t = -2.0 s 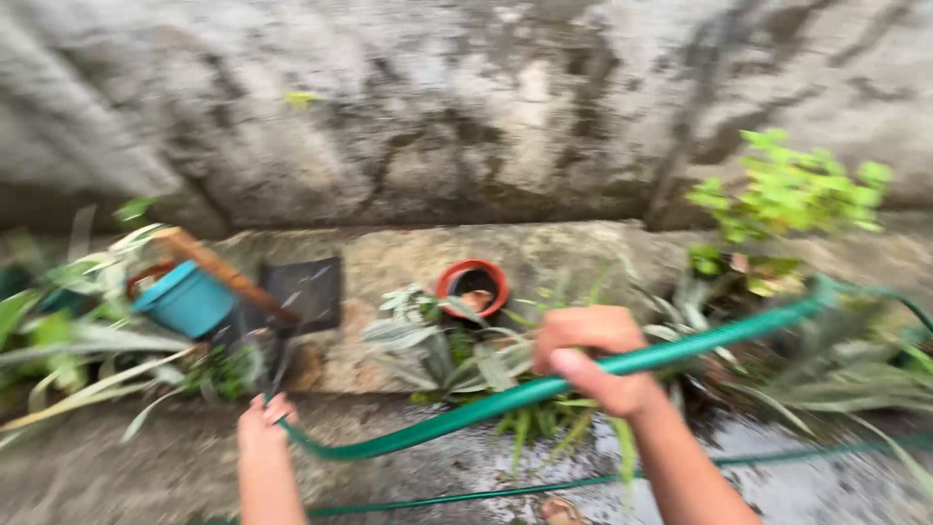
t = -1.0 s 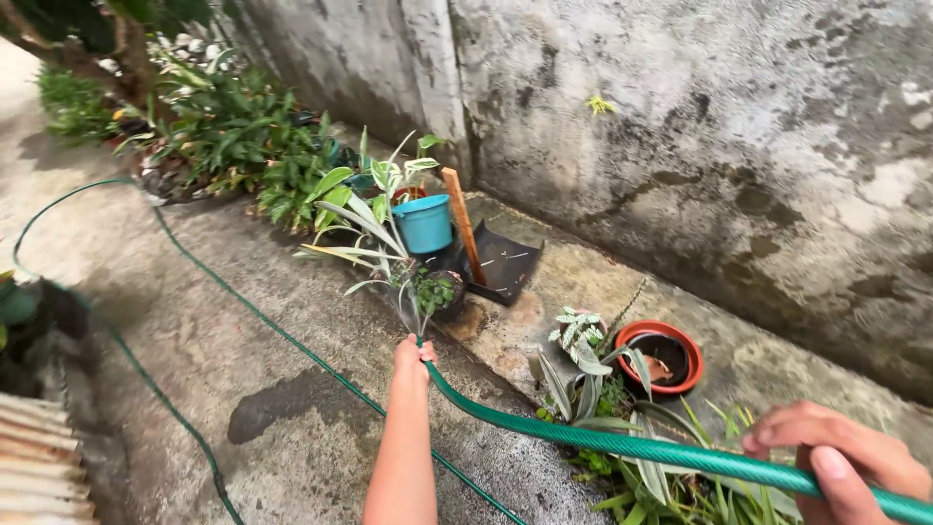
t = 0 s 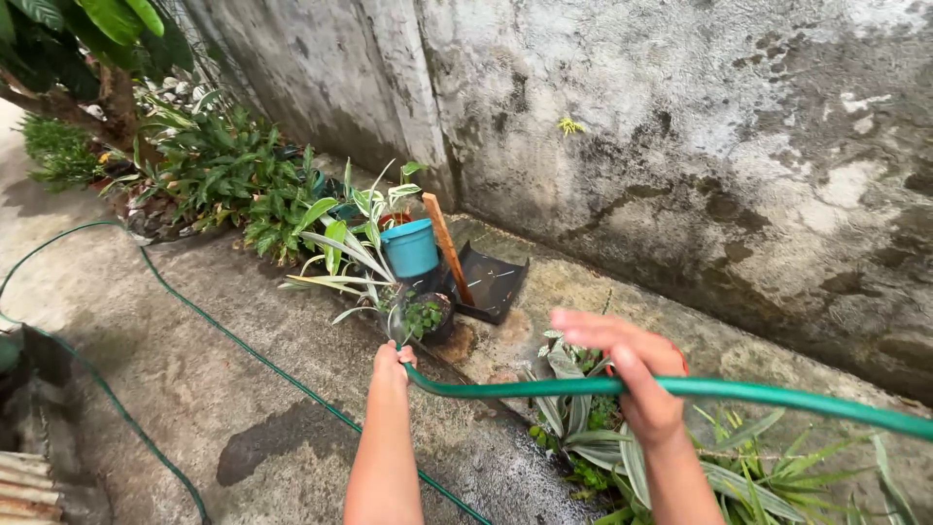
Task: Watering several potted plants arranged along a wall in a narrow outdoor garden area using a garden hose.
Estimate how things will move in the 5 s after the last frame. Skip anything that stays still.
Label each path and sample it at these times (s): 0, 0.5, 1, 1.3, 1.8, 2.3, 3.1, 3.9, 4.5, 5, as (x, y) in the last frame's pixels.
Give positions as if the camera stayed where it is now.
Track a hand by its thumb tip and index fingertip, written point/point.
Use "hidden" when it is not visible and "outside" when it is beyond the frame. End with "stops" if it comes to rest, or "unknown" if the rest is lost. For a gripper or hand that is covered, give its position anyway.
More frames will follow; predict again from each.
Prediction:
green garden hose: (532, 388) (536, 410) (535, 405) (540, 415) (538, 425) (544, 424) (541, 410) (506, 338) (520, 359) (513, 363)
left hand: (394, 342)/(395, 341) (399, 341)/(406, 342) (392, 328)/(401, 330) (400, 340)/(405, 339) (404, 348)/(412, 349) (411, 346)/(414, 346) (415, 333)/(422, 336) (382, 304)/(386, 305) (385, 300)/(391, 303) (369, 303)/(376, 305)
right hand: (619, 354)/(572, 338) (626, 380)/(597, 347) (629, 375)/(597, 345) (638, 386)/(609, 351) (646, 399)/(617, 363) (654, 402)/(624, 362) (663, 390)/(634, 352) (582, 293)/(559, 260) (603, 319)/(588, 279) (600, 336)/(580, 289)

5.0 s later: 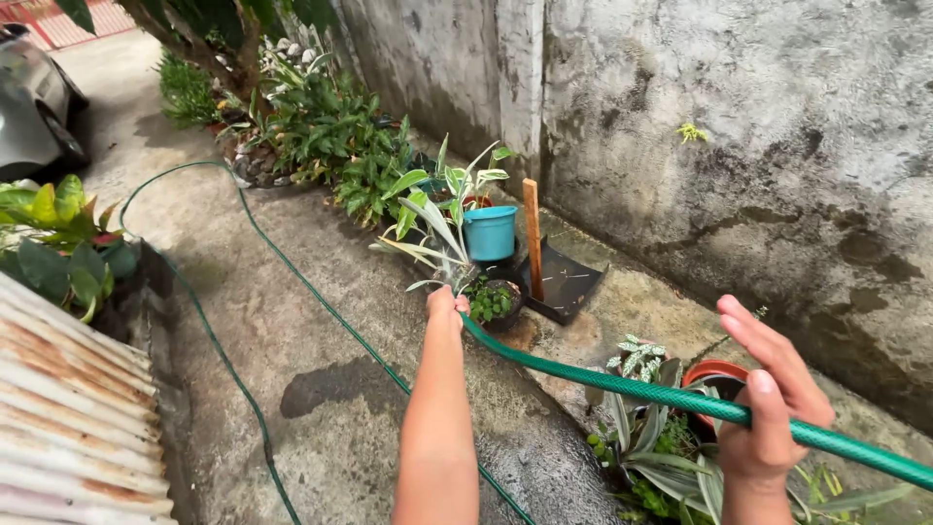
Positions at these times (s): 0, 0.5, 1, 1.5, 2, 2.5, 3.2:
green garden hose: (598, 379) (600, 397) (602, 414) (612, 430) (617, 440) (584, 419) (522, 360)
left hand: (447, 284)/(453, 287) (450, 289)/(457, 294) (462, 316)/(467, 320) (474, 335)/(482, 339) (485, 338)/(493, 340) (461, 315)/(468, 318) (412, 287)/(417, 289)
right hand: (758, 380)/(733, 323) (776, 421)/(755, 355) (785, 435)/(768, 366) (795, 447)/(776, 376) (792, 460)/(774, 391) (716, 436)/(693, 378) (590, 336)/(572, 325)

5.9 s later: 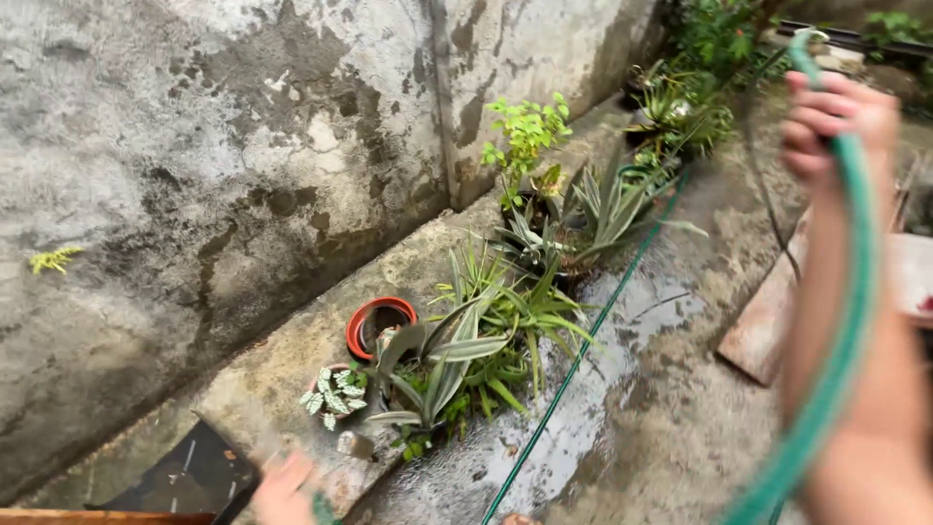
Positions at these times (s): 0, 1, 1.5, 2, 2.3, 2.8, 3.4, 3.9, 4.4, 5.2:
green garden hose: (845, 335) outside outside outside outside outside outside outside outside outside
right hand: (829, 82)/(810, 93) (622, 406)/(624, 405) unknown

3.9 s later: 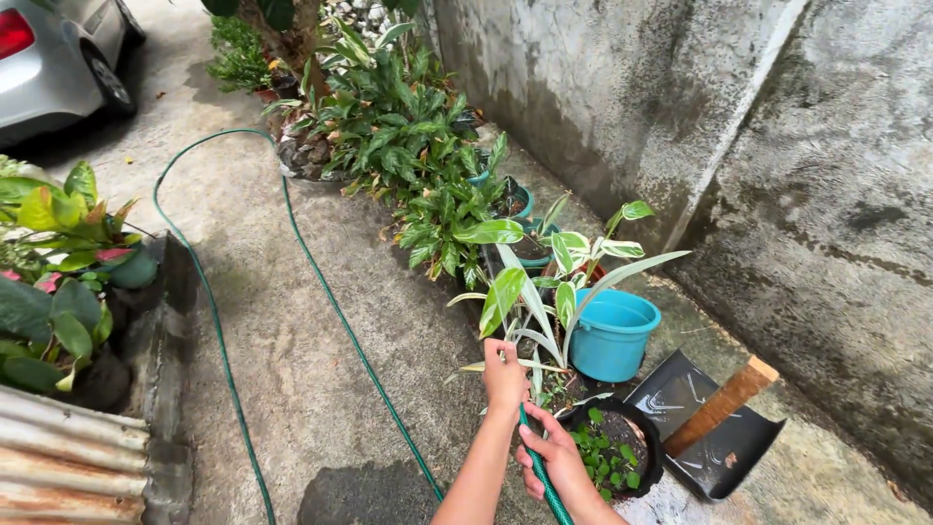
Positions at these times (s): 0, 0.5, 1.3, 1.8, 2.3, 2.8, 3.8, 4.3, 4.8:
green garden hose: (539, 470) (531, 470) (518, 474) (512, 473) (496, 448) (497, 431) (494, 402) (491, 391) (511, 425)
left hand: (511, 345)/(510, 351) (490, 346)/(489, 351) (469, 356)/(469, 363) (461, 357)/(461, 362) (451, 334)/(449, 339) (454, 315)/(451, 322) (459, 275)/(456, 279) (437, 238)/(435, 245) (466, 271)/(462, 276)
right hand: (524, 429)/(519, 408) (513, 434)/(504, 410) (498, 444)/(487, 421) (492, 443)/(482, 418) (478, 417)/(468, 393) (495, 369)/(473, 379) (478, 342)/(456, 338) (454, 319)/(451, 297) (481, 365)/(477, 342)

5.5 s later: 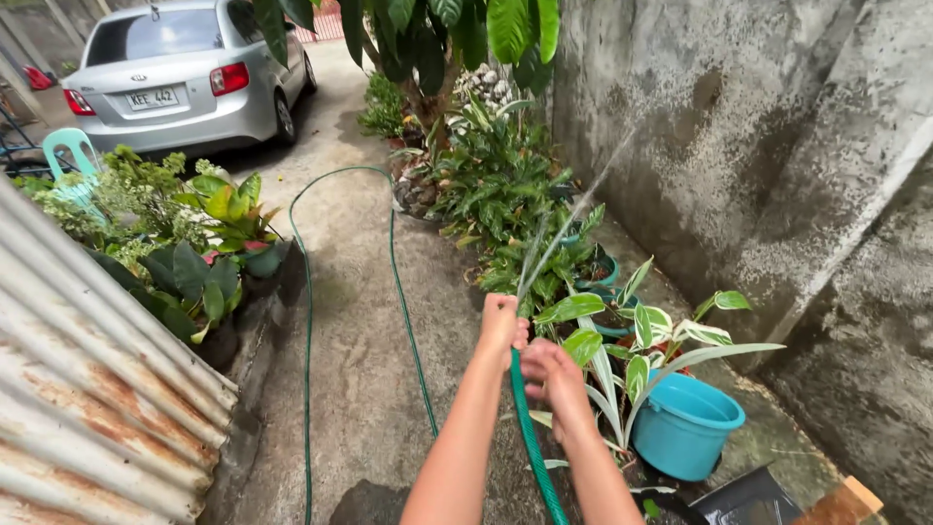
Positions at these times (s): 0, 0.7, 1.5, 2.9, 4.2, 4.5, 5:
green garden hose: (526, 426) (506, 427) (515, 433) (515, 414) (522, 419) stops
left hand: (514, 298)/(512, 303) (487, 307)/(484, 310) (499, 315)/(501, 320) (503, 313)/(504, 320) (505, 305)/(510, 313) (508, 303)/(512, 311) (504, 308)/(509, 304)
right hand: (536, 354)/(533, 349) (488, 378)/(492, 344) (501, 386)/(500, 354) (503, 373)/(505, 355) (515, 346)/(513, 349) (516, 344)/(515, 346) (520, 316)/(528, 303)

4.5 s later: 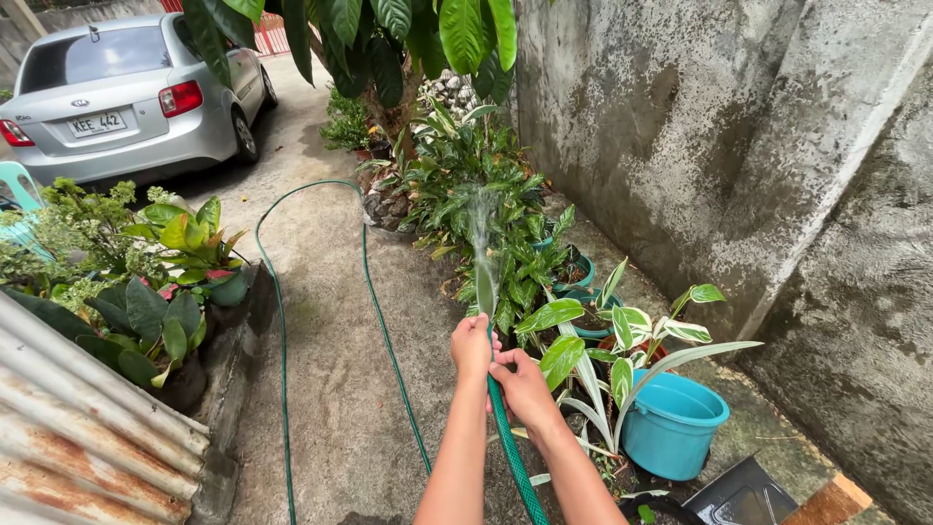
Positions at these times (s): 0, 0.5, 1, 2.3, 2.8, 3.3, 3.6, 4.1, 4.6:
green garden hose: (506, 435) (508, 432) (518, 430) (514, 447) (524, 429) (517, 429) (504, 436) (507, 442) (500, 446)
left hand: (484, 315)/(489, 323) (481, 318)/(487, 313) (501, 317)/(505, 322) (490, 336)/(494, 346) (492, 312)/(500, 304) (491, 317)/(494, 315) (481, 325)/(482, 325) (484, 328)/(484, 330) (475, 329)/(478, 332)
right hand: (493, 362)/(493, 363) (497, 331)/(504, 315) (505, 366)/(517, 348) (494, 392)/(498, 385) (504, 344)/(502, 342) (499, 362)/(497, 354) (485, 372)/(483, 365) (487, 376)/(486, 372) (480, 380)/(478, 375)

